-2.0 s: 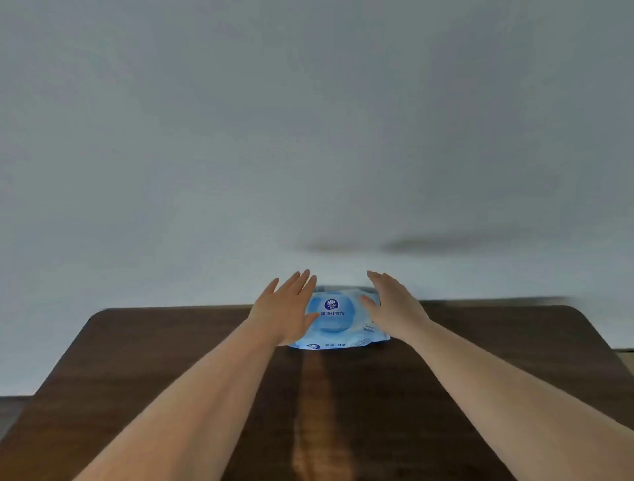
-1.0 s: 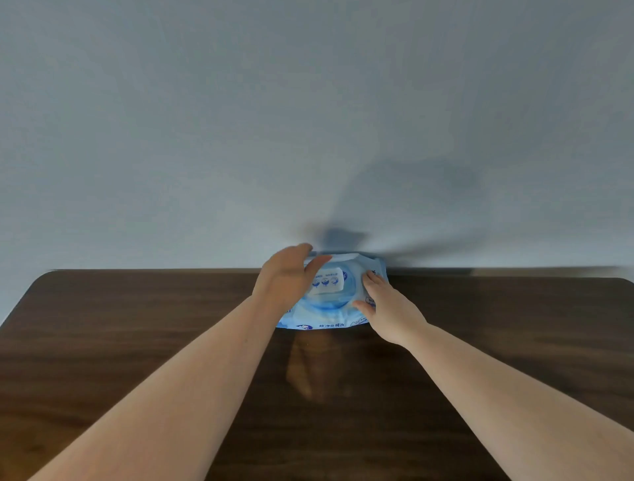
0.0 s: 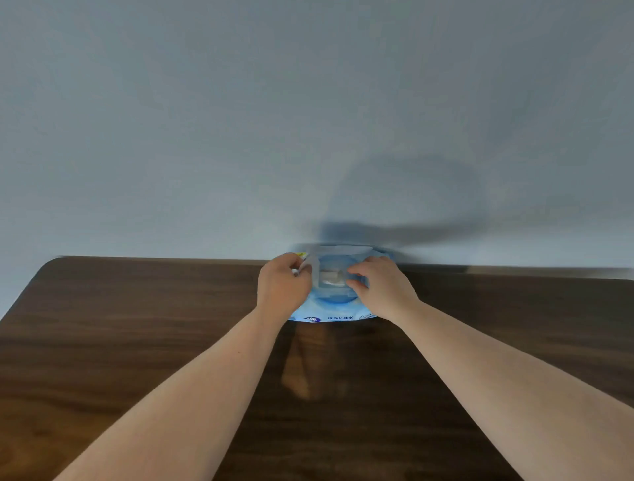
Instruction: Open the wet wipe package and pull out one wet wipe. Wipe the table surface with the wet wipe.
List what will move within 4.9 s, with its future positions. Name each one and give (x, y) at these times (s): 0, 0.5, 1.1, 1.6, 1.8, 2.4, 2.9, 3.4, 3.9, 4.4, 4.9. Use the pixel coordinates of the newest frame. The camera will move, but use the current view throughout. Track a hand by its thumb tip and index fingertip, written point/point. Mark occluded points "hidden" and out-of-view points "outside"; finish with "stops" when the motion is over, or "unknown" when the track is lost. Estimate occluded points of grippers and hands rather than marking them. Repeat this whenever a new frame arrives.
white wet wipe: hidden (325, 276) (297, 280) (213, 316) (212, 319) (161, 376) (117, 370) (40, 364) (228, 353) (528, 399) outside
left hand: (303, 264)/(302, 275) (299, 268)/(286, 283) (278, 279)/(279, 268) (205, 293)/(213, 293) (192, 309)/(196, 308) (116, 379)/(87, 353) (67, 471)/outside (64, 472)/(7, 426) (139, 457)/(106, 398) (428, 432)/(404, 363) (513, 439)/(479, 366)
right hand: (349, 276)/(347, 264) (332, 272)/(334, 278) (299, 250)/(303, 253) (222, 294)/(220, 298) (224, 293)/(220, 299) (140, 371)/(154, 364) (85, 392)/(103, 348) outside/(18, 347) (199, 369)/(218, 327) (496, 395)/(519, 366) (615, 403)/outside

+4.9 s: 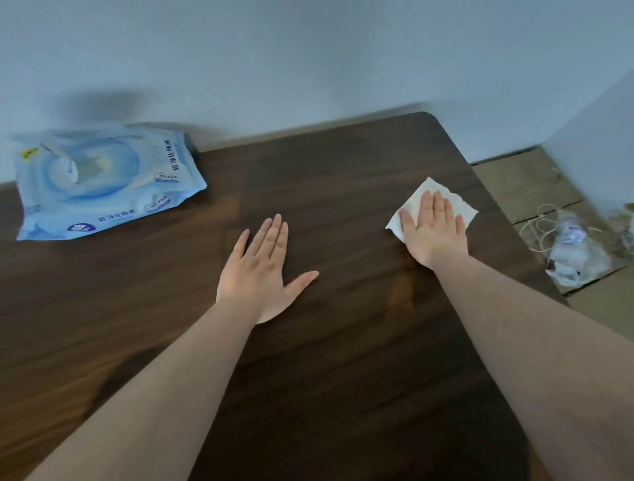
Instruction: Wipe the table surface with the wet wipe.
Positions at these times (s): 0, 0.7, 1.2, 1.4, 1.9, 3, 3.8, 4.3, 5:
white wet wipe: (431, 213) (19, 303) outside outside (160, 262) (393, 275) outside outside (367, 291)
left hand: (316, 267)/(285, 216) outside outside outside outside (236, 333)/(197, 271) outside outside (187, 416)/(155, 323)
right hand: (403, 211)/(429, 191) outside outside outside (123, 280)/(142, 232) (363, 281)/(383, 247) outside outside (331, 299)/(356, 261)

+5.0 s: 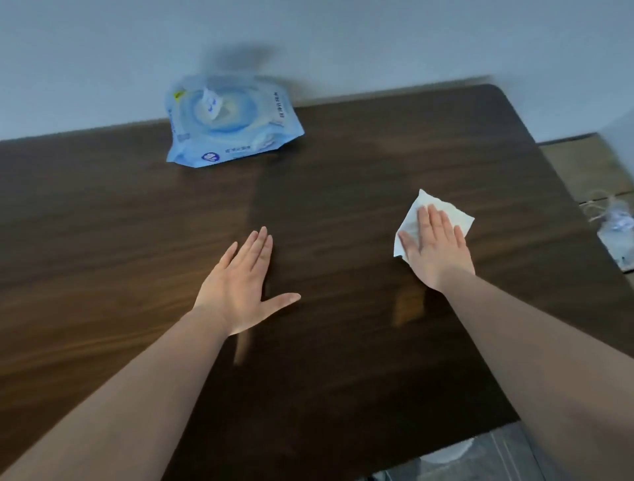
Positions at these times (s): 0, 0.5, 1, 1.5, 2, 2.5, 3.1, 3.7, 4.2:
white wet wipe: (433, 227) (540, 226) (307, 233) outside outside (341, 245) (556, 263) (267, 305) outside
left hand: (302, 290)/(272, 228) (400, 277)/(369, 213) (240, 319)/(189, 263) outside outside (247, 361)/(201, 294) (457, 318)/(415, 252) (223, 406)/(156, 342) outside
right hand: (403, 230)/(424, 204) (510, 221)/(534, 207) (276, 244)/(291, 211) outside outside (312, 257)/(327, 220) (526, 261)/(547, 240) (238, 323)/(244, 277) outside

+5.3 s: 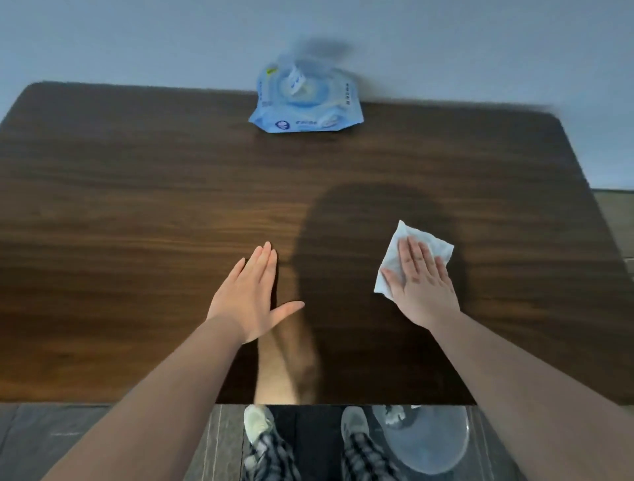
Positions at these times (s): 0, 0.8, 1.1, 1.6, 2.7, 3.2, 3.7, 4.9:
white wet wipe: (413, 261) (503, 280) (305, 260) (8, 291) (484, 326) (557, 338) (255, 321) (315, 308)
left hand: (303, 299)/(274, 244) (403, 317)/(368, 249) (221, 329)/(172, 274) (32, 372)/outside (363, 363)/(324, 292) (423, 365)/(377, 290) (183, 390)/(129, 323) (222, 331)/(191, 267)
right hand: (386, 267)/(405, 236) (476, 278)/(499, 256) (277, 268)/(291, 234) outside (454, 327)/(479, 295) (526, 334)/(550, 308) (226, 337)/(233, 292) (286, 322)/(307, 277)

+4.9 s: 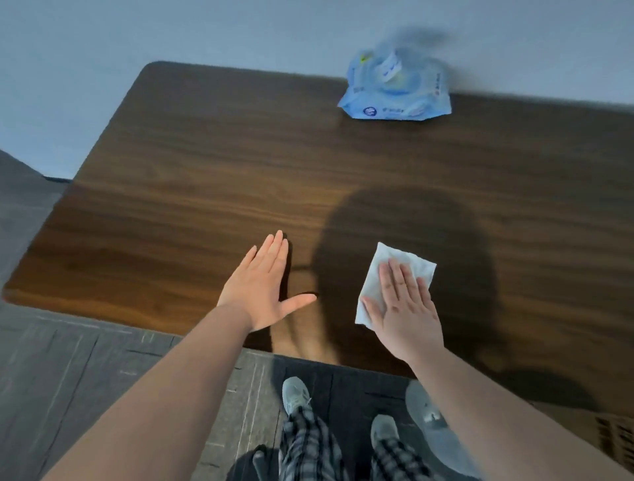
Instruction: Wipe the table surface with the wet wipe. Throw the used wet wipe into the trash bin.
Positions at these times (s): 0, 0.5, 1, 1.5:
white wet wipe: (395, 286) outside outside (555, 447)
left hand: (315, 292)/(286, 234) (591, 355)/(578, 281) outside outside
right hand: (367, 294)/(388, 257) (613, 385)/outside outside (554, 452)/(552, 465)

